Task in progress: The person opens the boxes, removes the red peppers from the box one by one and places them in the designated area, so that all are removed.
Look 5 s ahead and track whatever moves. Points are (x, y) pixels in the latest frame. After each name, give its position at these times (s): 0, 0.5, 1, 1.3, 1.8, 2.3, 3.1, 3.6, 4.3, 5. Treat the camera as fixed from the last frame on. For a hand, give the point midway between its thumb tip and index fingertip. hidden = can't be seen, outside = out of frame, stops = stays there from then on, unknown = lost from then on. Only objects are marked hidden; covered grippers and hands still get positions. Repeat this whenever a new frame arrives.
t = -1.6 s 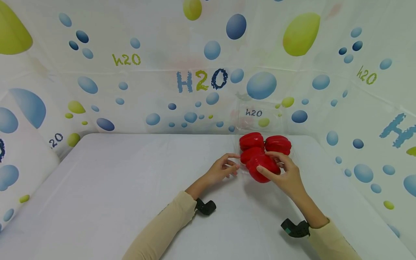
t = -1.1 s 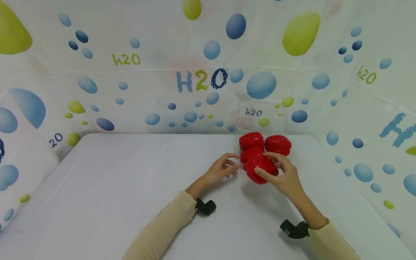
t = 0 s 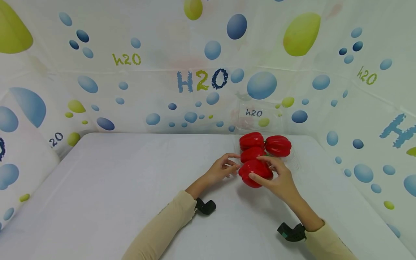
red bell pepper: (255, 173) (253, 176) (251, 177) (250, 179) (248, 182) (247, 184) (246, 186) (245, 186) (245, 186) (242, 187)
right hand: (250, 168) (247, 170) (246, 172) (243, 174) (240, 177) (238, 180) (236, 182) unknown

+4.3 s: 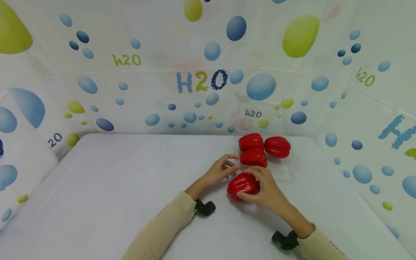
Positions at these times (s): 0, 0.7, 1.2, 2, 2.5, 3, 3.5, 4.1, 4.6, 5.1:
right hand: (236, 183) (237, 181) (242, 176) (249, 170) (253, 167) (254, 166) (256, 164) (255, 160) (254, 158) (255, 156)

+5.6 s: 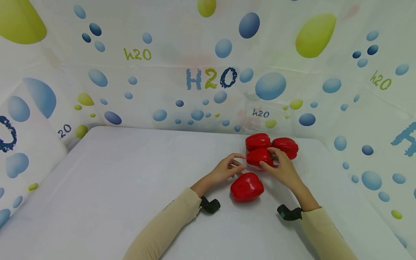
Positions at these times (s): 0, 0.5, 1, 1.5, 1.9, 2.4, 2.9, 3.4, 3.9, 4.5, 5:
right hand: (259, 157) (258, 156) (257, 157) (258, 156) (258, 156) (259, 156) (261, 153) (262, 152) (264, 150) stops

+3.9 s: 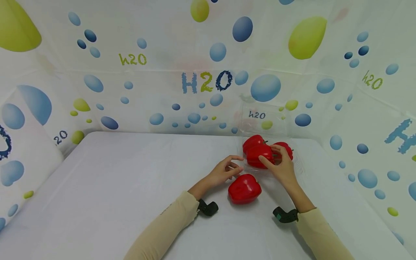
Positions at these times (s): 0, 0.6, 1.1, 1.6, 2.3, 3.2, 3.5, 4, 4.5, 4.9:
red bell pepper: (260, 156) (261, 155) (262, 155) (263, 155) (265, 157) (268, 158) (270, 160) (272, 161) (274, 163) (277, 164)
right hand: (261, 152) (262, 151) (263, 150) (264, 150) (266, 150) (270, 151) (270, 153) (272, 153) (275, 154) (277, 157)

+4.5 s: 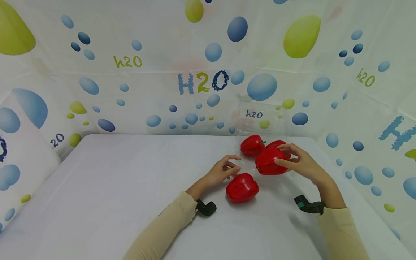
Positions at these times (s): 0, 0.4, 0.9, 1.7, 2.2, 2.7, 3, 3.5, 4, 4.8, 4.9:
red bell pepper: (272, 162) (274, 163) (277, 165) (278, 171) (276, 179) (276, 185) (275, 190) (275, 193) (276, 194) (281, 199) (281, 198)
right hand: (272, 154) (275, 156) (277, 157) (277, 163) (274, 171) (272, 176) (271, 181) (271, 185) (271, 186) (278, 187) (279, 187)

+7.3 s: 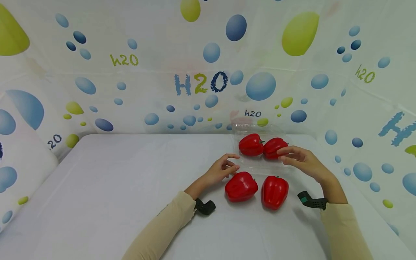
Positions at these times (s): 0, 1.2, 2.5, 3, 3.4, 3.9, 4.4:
right hand: (274, 156) (280, 148) (277, 149) (278, 150) (278, 150) (278, 151) (276, 154)

